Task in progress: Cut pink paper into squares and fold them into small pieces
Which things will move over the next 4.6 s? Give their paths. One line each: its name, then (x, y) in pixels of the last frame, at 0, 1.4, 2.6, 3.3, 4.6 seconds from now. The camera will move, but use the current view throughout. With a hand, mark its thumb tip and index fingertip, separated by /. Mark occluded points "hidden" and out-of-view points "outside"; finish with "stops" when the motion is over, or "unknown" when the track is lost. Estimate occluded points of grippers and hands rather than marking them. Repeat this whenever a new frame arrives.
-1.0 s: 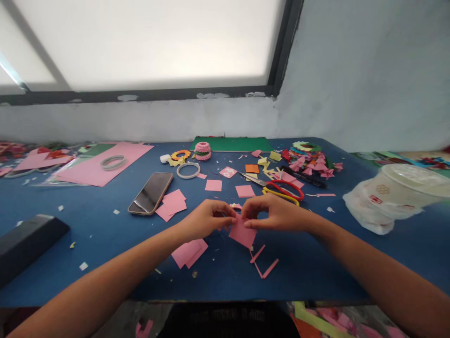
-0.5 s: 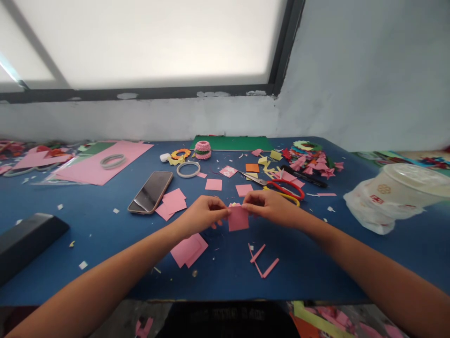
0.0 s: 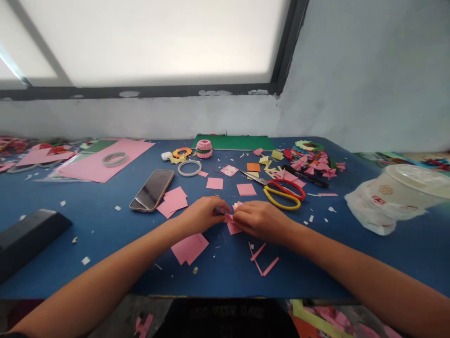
left hand: (226, 218)/(229, 215) (223, 215)/(228, 214) (223, 215)/(227, 216) (222, 214)/(227, 218) (216, 216)/(225, 220)
right hand: (234, 221)/(238, 223) (241, 219)/(230, 216) (241, 213)/(235, 211) (242, 226)/(235, 229) (242, 229)/(234, 231)

